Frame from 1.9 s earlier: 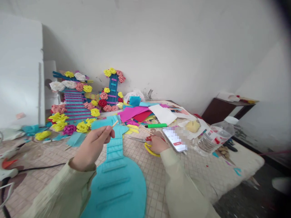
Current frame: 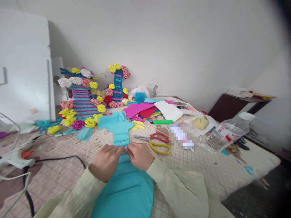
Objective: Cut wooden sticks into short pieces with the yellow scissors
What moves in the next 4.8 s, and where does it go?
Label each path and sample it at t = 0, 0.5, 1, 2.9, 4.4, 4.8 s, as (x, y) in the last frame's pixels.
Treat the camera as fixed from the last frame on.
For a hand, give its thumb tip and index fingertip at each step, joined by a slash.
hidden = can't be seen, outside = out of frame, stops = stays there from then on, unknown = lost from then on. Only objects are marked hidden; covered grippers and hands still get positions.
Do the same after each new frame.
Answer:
yellow and red scissors: (155, 142) (155, 142) (155, 142) (153, 141) (131, 150) (131, 149)
thin wooden stick: (126, 147) (125, 147) (113, 143) (85, 133) hidden hidden
left hand: (116, 152)/(125, 151) (119, 150)/(124, 149) (115, 145)/(117, 147) (86, 132)/(88, 134) (105, 147)/(111, 146) (104, 146)/(110, 148)
right hand: (124, 151)/(128, 154) (126, 148)/(128, 151) (129, 143)/(130, 152) (156, 147)/(155, 141) (129, 159)/(133, 147) (130, 157)/(133, 148)

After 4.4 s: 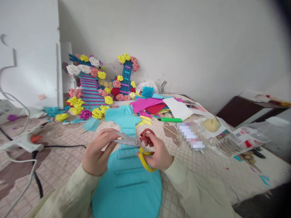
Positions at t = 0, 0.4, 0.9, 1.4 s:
yellow and red scissors: (141, 145) (142, 145) (159, 130) (164, 137)
left hand: (115, 140)/(123, 139) (115, 139)/(121, 141) (115, 135)/(118, 129) (107, 143)/(111, 140)
right hand: (137, 154)/(142, 143) (139, 153)/(143, 143) (159, 135)/(160, 128) (165, 141)/(165, 141)

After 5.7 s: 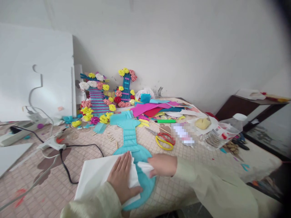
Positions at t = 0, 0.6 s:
white tissue sheet: (107, 178) (107, 184)
strip of white tissue: (145, 168) (151, 175)
left hand: (139, 190)/(131, 156) (117, 185)/(117, 162)
right hand: (150, 181)/(150, 170) (139, 168)/(135, 168)

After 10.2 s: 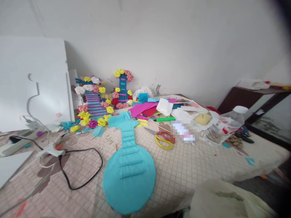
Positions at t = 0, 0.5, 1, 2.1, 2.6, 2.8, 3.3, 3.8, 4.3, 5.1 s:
yellow and red scissors: (160, 137) (160, 137) (160, 137) (152, 118) (145, 133) (143, 136) (139, 140) stops
short wooden stick: hidden hidden hidden (125, 120) (134, 122) (127, 120) (127, 118) (130, 121) stops

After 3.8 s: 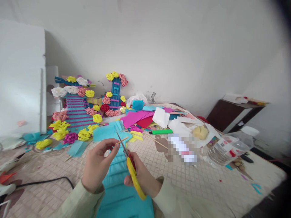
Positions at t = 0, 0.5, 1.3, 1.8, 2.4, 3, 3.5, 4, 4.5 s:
short wooden stick: (122, 140) (123, 140) (123, 141) (121, 142) (115, 147) (115, 148) (114, 151) stops
left hand: (120, 144)/(118, 143) (119, 144)/(117, 143) (119, 144)/(118, 144) (113, 142)/(113, 139) (96, 167)/(93, 169) (111, 152)/(109, 155) (111, 153)/(109, 160) (110, 154)/(109, 161) (101, 167)/(98, 170)
right hand: (119, 184)/(122, 155) (118, 184)/(124, 156) (118, 184)/(124, 158) (119, 177)/(125, 160) (121, 178)/(129, 167) (122, 181)/(123, 169) (120, 184)/(126, 174) (120, 183)/(125, 173) (121, 180)/(123, 163)

